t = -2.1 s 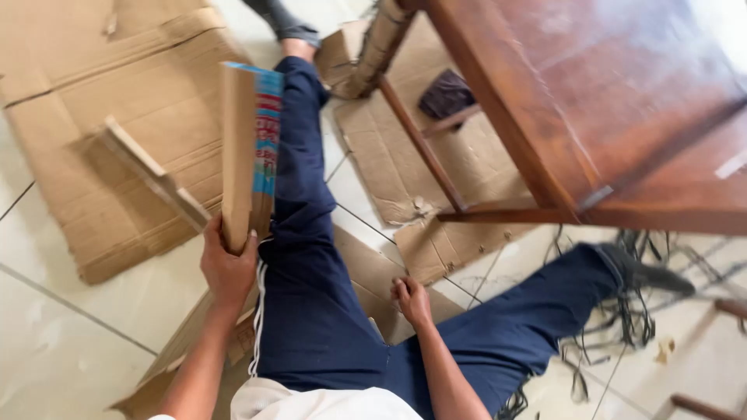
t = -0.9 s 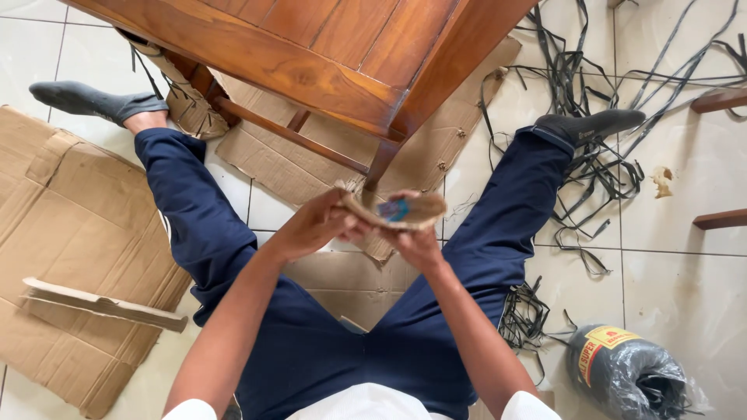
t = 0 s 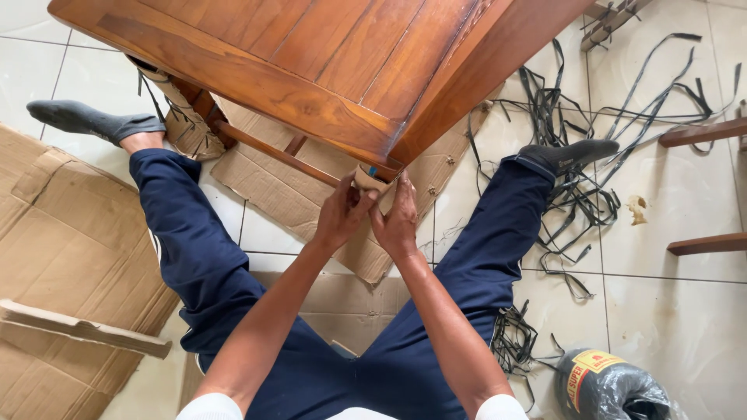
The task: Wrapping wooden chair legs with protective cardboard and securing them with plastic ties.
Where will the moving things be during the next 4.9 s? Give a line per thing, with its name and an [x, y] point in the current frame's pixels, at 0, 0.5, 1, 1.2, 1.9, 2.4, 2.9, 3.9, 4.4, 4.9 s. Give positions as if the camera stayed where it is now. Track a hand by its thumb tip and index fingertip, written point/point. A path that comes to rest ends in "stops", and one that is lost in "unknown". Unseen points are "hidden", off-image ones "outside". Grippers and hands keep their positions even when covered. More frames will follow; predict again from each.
long black plastic tie: hidden hidden hidden hidden hidden hidden hidden [528, 340] [550, 293] [410, 276]
left hand: [377, 196]/[361, 182] [408, 185]/[377, 145] [406, 176]/[395, 165] [406, 176]/[396, 167] [402, 172]/[389, 159] [399, 181]/[382, 163] [372, 244]/[342, 213] [368, 286]/[369, 280] [374, 281]/[375, 274] [377, 252]/[387, 249]
right hand: [372, 198]/[401, 167] [401, 172]/[387, 152] [402, 169]/[384, 156] [391, 170]/[378, 159] [371, 171]/[376, 162] [359, 197]/[370, 176] [384, 246]/[416, 223] [519, 335]/[521, 341] [549, 299]/[552, 305] [385, 265]/[386, 257]

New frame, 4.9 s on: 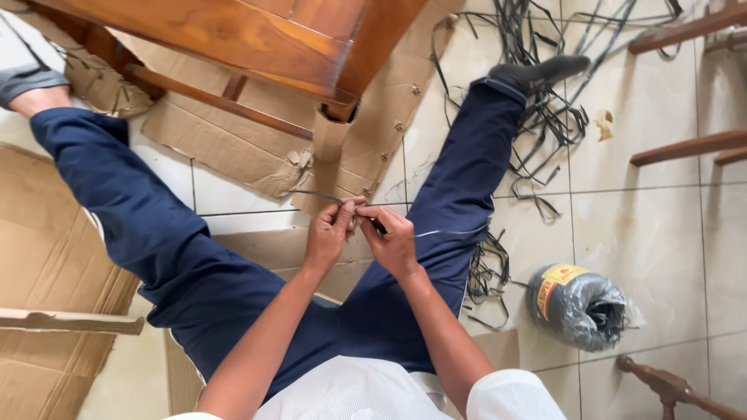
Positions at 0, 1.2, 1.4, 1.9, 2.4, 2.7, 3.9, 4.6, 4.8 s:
long black plastic tie: [391, 226] [627, 200] [668, 211] [565, 186] stops
kinked black plastic tie: hidden hidden hidden [525, 249] [551, 250] [563, 252] [530, 233] [465, 221] [493, 214]
left hand: [353, 205]/[364, 202] [315, 196]/[322, 197] [336, 208]/[341, 209] [335, 221]/[339, 223] [337, 224]/[340, 226] [338, 225]/[342, 226] [359, 227]/[362, 227] [440, 210]/[444, 209] [467, 217]/[471, 209]
right hand: [362, 219]/[362, 211] [619, 253]/[608, 256] [655, 267]/[645, 275] [516, 265]/[527, 265] [570, 284]/[567, 287] [564, 266]/[568, 268] [541, 232]/[540, 223] [446, 229]/[440, 227] [511, 216]/[506, 221]

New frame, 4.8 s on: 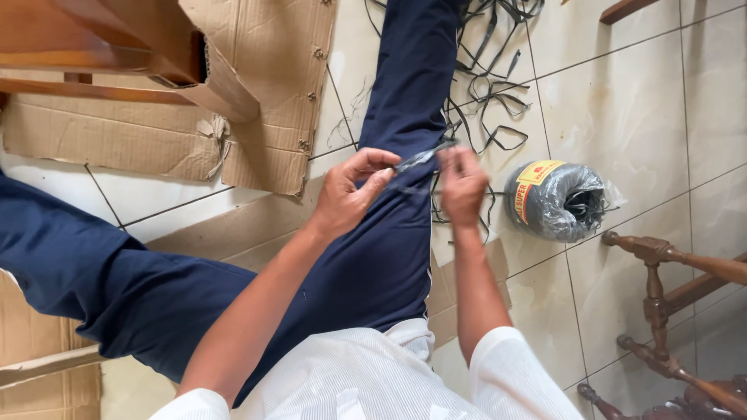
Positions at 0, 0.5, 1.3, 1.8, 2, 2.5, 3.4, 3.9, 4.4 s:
folded cardboard piece with blue print: [228, 91] [228, 91] [228, 91] [228, 91] [228, 91] [244, 93] [228, 98] [223, 97] [196, 121]
kinked black plastic tie: [425, 155] [540, 106] [540, 106] hidden hidden hidden hidden hidden hidden
black plastic tie: [480, 219] [480, 219] [450, 177] [294, 172] [310, 149] [286, 107] [238, 114] [229, 130] [183, 118]
left hand: [389, 173]/[393, 161] [425, 220]/[433, 195] [423, 199]/[424, 179] [254, 160]/[264, 154] [200, 152]/[202, 138] [253, 105]/[164, 69] [242, 114]/[201, 79] [249, 113]/[194, 54] [171, 109]/[183, 103]
right hand: [448, 149]/[444, 155] [505, 154]/[505, 156] [469, 160]/[469, 160] [322, 183]/[326, 190] [333, 161]/[337, 169] [311, 116]/[310, 121] [205, 129]/[207, 63] [207, 121]/[198, 71] [203, 121]/[186, 89]

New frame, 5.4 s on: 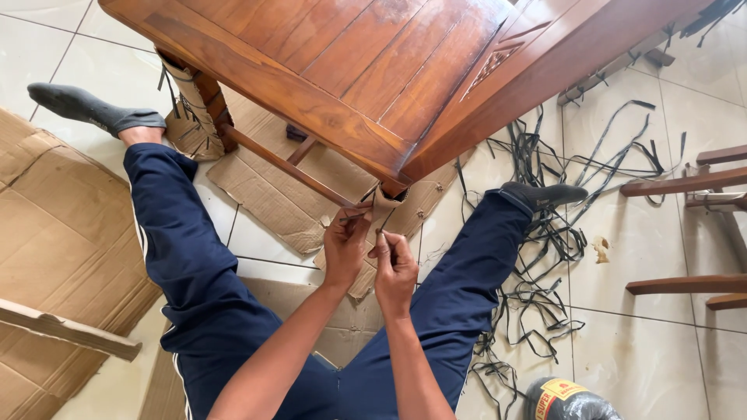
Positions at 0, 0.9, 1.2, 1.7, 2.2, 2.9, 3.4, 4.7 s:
black plastic tie: [381, 215] [372, 209] [373, 211] [374, 217] [379, 219] [382, 215] [389, 205] [385, 198]
left hand: [366, 218]/[369, 212] [366, 221]/[367, 220] [373, 225]/[372, 224] [371, 236]/[369, 229] [366, 239]/[369, 236] [360, 201]/[377, 209] [378, 212]/[378, 214] [359, 200]/[358, 201]
right hand: [382, 238]/[378, 235] [379, 194]/[398, 178] [372, 188]/[396, 177] [375, 207]/[372, 207] [383, 220]/[385, 217] [385, 224]/[387, 222] [391, 214]/[393, 211] [404, 202]/[403, 198]

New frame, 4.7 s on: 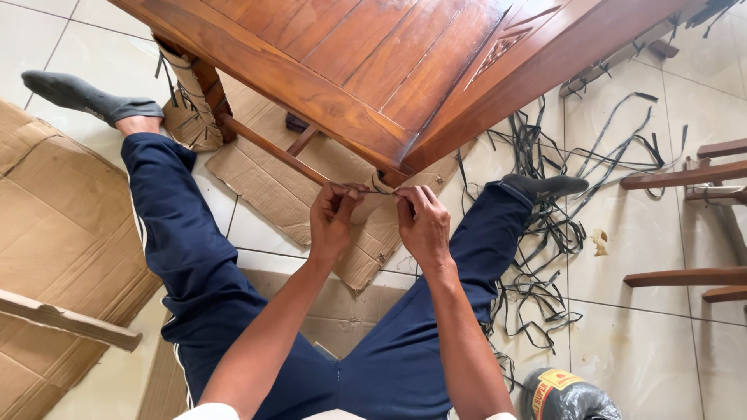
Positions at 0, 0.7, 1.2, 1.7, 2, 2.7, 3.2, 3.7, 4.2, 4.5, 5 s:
left hand: [355, 194]/[354, 196] [357, 195]/[359, 198] [373, 217]/[373, 216] [380, 199]/[379, 196] [377, 213]/[391, 195] [382, 203]/[385, 194] [381, 201]/[386, 193] [381, 208]/[383, 200] [378, 189]/[377, 188] [375, 177]/[372, 181] [363, 188]/[359, 182]
right hand: [400, 196]/[399, 192] [406, 199]/[406, 194] [388, 209]/[385, 201] [385, 210]/[387, 204] [391, 209]/[395, 206] [393, 207]/[400, 207] [394, 207]/[395, 202] [388, 208]/[382, 206] [391, 210]/[392, 206] [396, 213]/[398, 214] [390, 227]/[392, 224]

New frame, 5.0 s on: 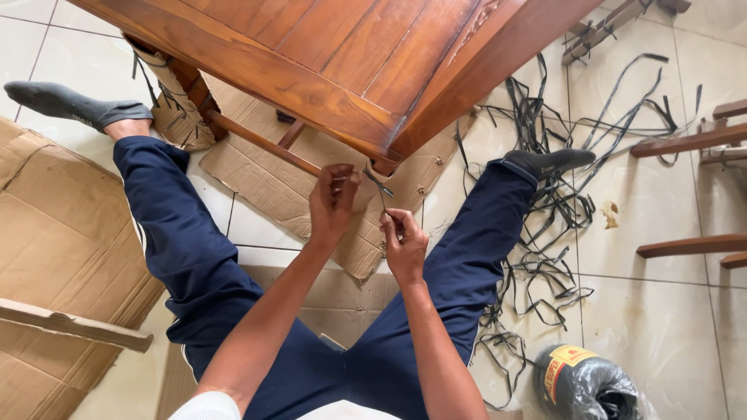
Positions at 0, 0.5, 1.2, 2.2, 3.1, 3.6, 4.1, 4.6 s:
folded cardboard piece with blue print: [370, 187] [370, 187] [370, 187] [370, 187] [365, 173] [368, 171] [368, 174] [365, 177]
black plastic tie: [381, 189] [378, 173] stops
black plastic tie: hidden hidden [504, 337] [406, 282] [409, 223] [419, 211] [381, 196] [378, 196]
left hand: [353, 178]/[350, 171] [347, 250]/[344, 246] [352, 281]/[347, 282] [392, 259]/[396, 259] [379, 186]/[351, 153] [377, 184]/[353, 151] [375, 188]/[357, 159] [349, 168]/[350, 146]
right hand: [385, 216]/[387, 212] [452, 261]/[451, 259] [491, 345]/[504, 338] [397, 267]/[398, 264] [417, 229]/[416, 236] [422, 206]/[419, 212] [370, 188]/[381, 162] [362, 181]/[371, 161]

